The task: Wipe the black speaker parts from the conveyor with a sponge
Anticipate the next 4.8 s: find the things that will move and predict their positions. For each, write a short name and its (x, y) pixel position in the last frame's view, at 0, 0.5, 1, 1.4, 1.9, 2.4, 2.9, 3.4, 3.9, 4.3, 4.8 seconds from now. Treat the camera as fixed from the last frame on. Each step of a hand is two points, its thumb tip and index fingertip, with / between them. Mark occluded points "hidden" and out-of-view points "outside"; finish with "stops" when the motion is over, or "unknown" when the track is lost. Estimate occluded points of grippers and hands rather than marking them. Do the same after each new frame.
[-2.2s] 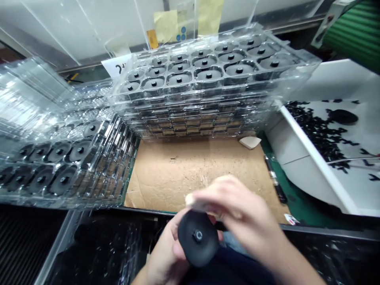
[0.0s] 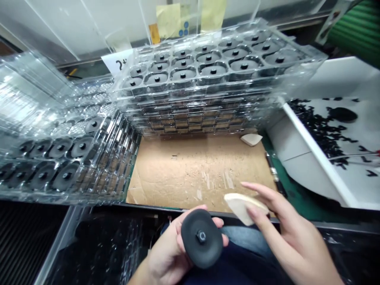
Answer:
black speaker part: (201, 237) (210, 245) (205, 235) (208, 239) (188, 226) (177, 212) (185, 211) (183, 200) (188, 202) (190, 202) (200, 246)
cream wedge sponge: (243, 207) (237, 198) (232, 192) (195, 225) (210, 268) (220, 226) (226, 197) (209, 195) (179, 213) (182, 216) hidden
left hand: (191, 240)/(206, 210) (207, 246)/(212, 217) (192, 242)/(202, 203) (201, 235)/(211, 209) (182, 249)/(181, 196) (173, 229)/(170, 190) (183, 229)/(177, 191) (175, 205)/(177, 184) (183, 205)/(185, 188) (195, 215)/(192, 192) (208, 238)/(215, 225)
right hand: (240, 209)/(232, 189) (222, 236)/(195, 237) (235, 189)/(226, 183) (238, 223)/(216, 210) (220, 244)/(201, 229) unknown

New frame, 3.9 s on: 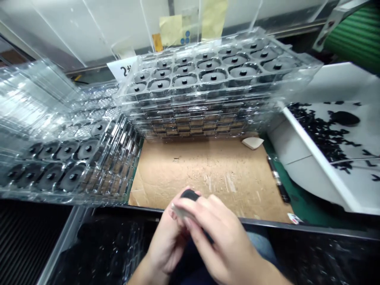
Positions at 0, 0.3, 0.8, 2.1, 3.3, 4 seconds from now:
black speaker part: (190, 203) (192, 203) (202, 246) (197, 234) (187, 209) (202, 214)
cream wedge sponge: (182, 213) (184, 216) hidden (176, 218) (206, 213) (214, 179)
left hand: (185, 206)/(187, 189) (197, 216)/(194, 193) (210, 238)/(218, 226) (189, 238)/(200, 198) (181, 219)/(186, 191) (203, 232)/(183, 181)
right hand: (203, 210)/(188, 195) (204, 218)/(186, 206) (208, 196)/(195, 195) (215, 225)/(184, 218) (217, 217)/(200, 206) (226, 204)/(218, 199)

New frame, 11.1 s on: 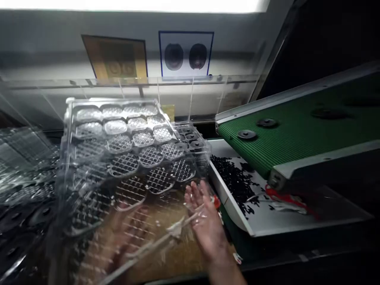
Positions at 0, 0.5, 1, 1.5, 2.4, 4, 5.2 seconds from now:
empty clear plastic tray: (128, 174) (130, 169) (127, 167) (130, 165) (132, 163) hidden outside
small orange sticker: (216, 203) (185, 229) (183, 231) (187, 227) (187, 229) outside (280, 281)
left hand: (130, 229)/(124, 204) (149, 224)/(141, 205) (152, 222)/(144, 204) (155, 220)/(148, 203) (156, 221)/(143, 204) (300, 282)/(305, 281) unknown
right hand: (205, 196)/(202, 182) (198, 226)/(196, 217) (191, 225)/(179, 223) (198, 243)/(187, 239) (235, 254)/(242, 267) unknown

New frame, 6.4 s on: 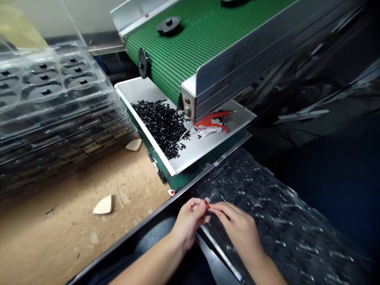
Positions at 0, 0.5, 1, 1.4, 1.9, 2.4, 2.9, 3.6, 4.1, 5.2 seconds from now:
empty clear plastic tray: (279, 222) (286, 231) (287, 231) (283, 230) (284, 231) (280, 229) (275, 225) (273, 225) (278, 227) (275, 224)
small orange sticker: (207, 204) (213, 213) (211, 213) (211, 213) (211, 215) (208, 215) (209, 212) stops
left hand: (205, 201)/(204, 206) (214, 210)/(208, 216) (213, 210)/(207, 217) (212, 210)/(206, 218) (212, 212)/(207, 220) (211, 213)/(204, 220) (210, 210)/(204, 218) stops
right hand: (216, 208)/(209, 211) (228, 222)/(218, 217) (225, 222)/(216, 220) (222, 222)/(215, 220) (224, 221)/(218, 220) (222, 221)/(214, 224) (223, 220)/(215, 219) (221, 218)/(212, 218) (222, 221)/(213, 220) (219, 214)/(214, 216)

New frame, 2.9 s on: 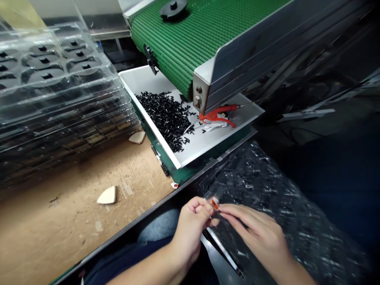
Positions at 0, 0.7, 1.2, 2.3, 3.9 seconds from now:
small orange sticker: (215, 205) (214, 204) (214, 207) (214, 205) (174, 186)
right hand: (230, 213)/(221, 211) (227, 211)/(219, 211) (228, 214)/(220, 213) (225, 207)/(221, 209) (185, 196)/(176, 188)

